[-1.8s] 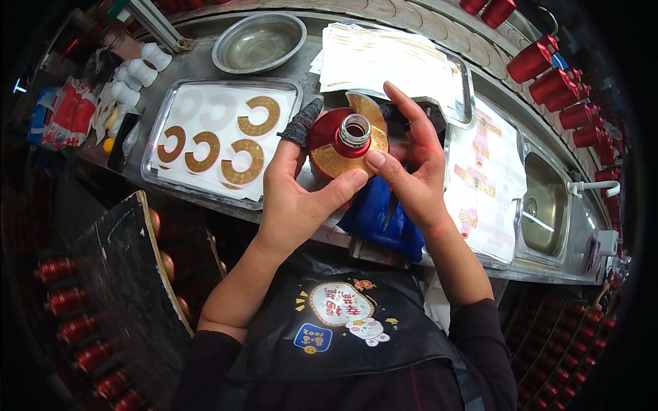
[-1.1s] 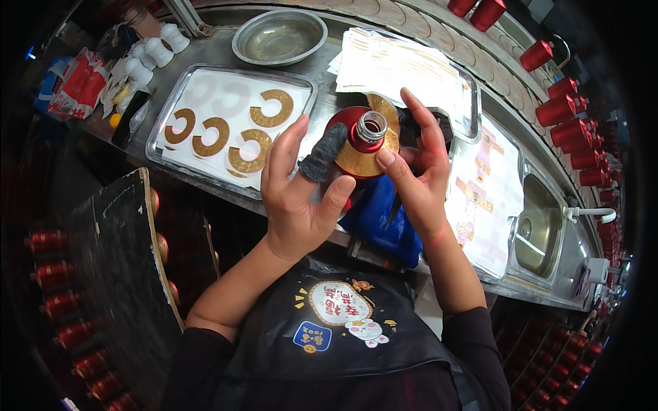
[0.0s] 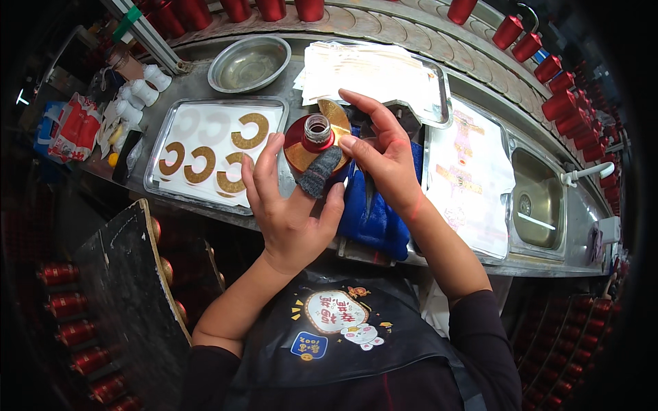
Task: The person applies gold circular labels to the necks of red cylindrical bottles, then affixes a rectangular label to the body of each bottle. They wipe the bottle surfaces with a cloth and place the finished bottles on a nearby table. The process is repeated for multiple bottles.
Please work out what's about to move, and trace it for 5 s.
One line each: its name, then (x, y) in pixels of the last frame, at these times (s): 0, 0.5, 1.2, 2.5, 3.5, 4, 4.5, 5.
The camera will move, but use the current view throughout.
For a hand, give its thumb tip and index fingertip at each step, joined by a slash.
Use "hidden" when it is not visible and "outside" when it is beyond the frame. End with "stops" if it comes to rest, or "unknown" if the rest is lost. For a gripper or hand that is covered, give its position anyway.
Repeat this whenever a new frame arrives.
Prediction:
red cylindrical bottle: (314, 149) (317, 155) (319, 160) (323, 163) (315, 165) (313, 165) (313, 166) (314, 161)
gold ring-shaped label: (306, 157) (319, 162) (322, 171) (325, 175) (322, 183) (322, 185) (310, 184) (311, 178)
thin metal tweezers: (369, 191) (370, 182) (375, 202) (382, 204) (363, 228) (366, 218) (369, 217) (380, 206)
left hand: (336, 189)/(329, 163) (345, 181)/(293, 134) (335, 200)/(309, 121) (326, 201)/(326, 117) (318, 166)/(320, 122) (322, 176)/(315, 128) (328, 183)/(313, 126) (334, 178)/(316, 129)
right hand: (341, 142)/(343, 94) (337, 134)/(333, 88) (342, 156)/(353, 94) (349, 153)/(359, 95) (337, 181)/(344, 136) (335, 168)/(338, 137) (336, 170)/(339, 141) (354, 157)/(341, 140)

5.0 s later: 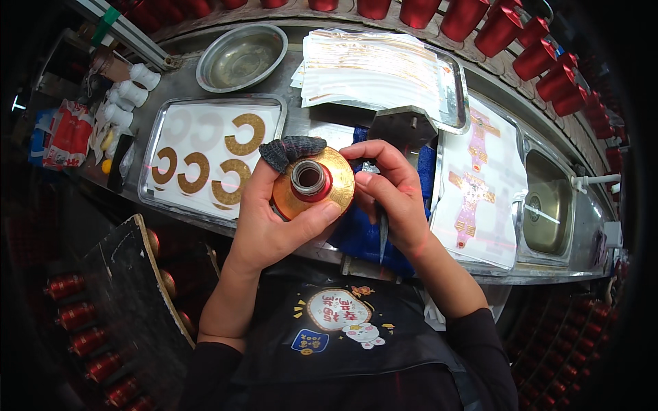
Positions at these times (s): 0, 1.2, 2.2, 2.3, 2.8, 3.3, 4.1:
thin metal tweezers: (383, 230) (385, 246) (385, 217) (384, 225) (400, 177) hidden hidden
dark blue plastic scraper: hidden hidden hidden hidden hidden (374, 132) (359, 200)
left hand: (335, 208)/(314, 146) (337, 205)/(312, 145) (336, 192)/(318, 154) (335, 190)/(318, 155) (331, 210)/(303, 149) (330, 226)/(304, 155) (338, 229)/(310, 152)
right hand: (357, 176)/(344, 154) (369, 182)/(374, 167) (358, 159)/(366, 137) (353, 162)/(359, 137) (400, 130)/(377, 137) (368, 139)/(375, 116) (376, 232)/(365, 229)

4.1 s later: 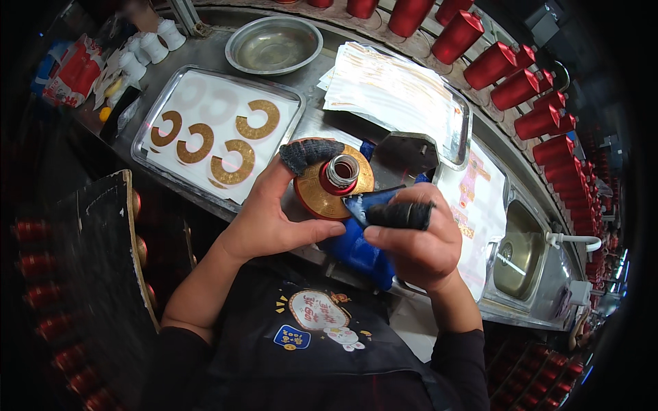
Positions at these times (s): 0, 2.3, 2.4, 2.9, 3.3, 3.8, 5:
red cylindrical bottle: (332, 182) (343, 182) (349, 189) (349, 190) (348, 188) (340, 187) (337, 191)
dark blue plastic scraper: (368, 204) (367, 208) (359, 217) (355, 216) (355, 211) (348, 238) (402, 205)
left hand: (338, 229)/(329, 150) (353, 229)/(349, 143) (349, 227)/(359, 156) (359, 219)/(338, 146) (362, 240)/(355, 156) (352, 224)/(331, 157) (359, 253)/(338, 150)
right hand: (376, 238)/(371, 231) (381, 228)/(376, 219) (371, 238)/(360, 233) (366, 236)/(356, 229) (364, 234)/(361, 223) (347, 267)/(349, 253) (382, 194)/(394, 174)

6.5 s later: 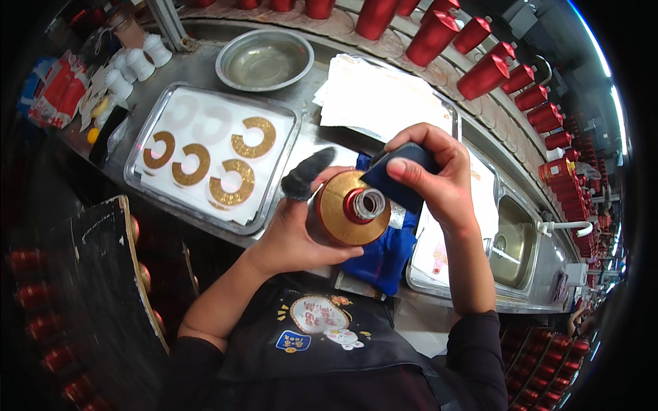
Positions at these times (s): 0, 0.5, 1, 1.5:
red cylindrical bottle: (350, 210) (351, 193) (348, 188) (389, 243)
gold ring-shaped label: (347, 227) (369, 207) (349, 193) (406, 191)
dark blue plastic scraper: (397, 175) (354, 254) (348, 262) (418, 263)
left hand: (357, 254)/(348, 175) (368, 229)/(349, 177) (360, 223)/(335, 155) (421, 236)/(387, 187)
right hand: (381, 158)/(385, 143) (366, 269)/(356, 267) (345, 268)/(340, 271) (405, 266)/(414, 238)

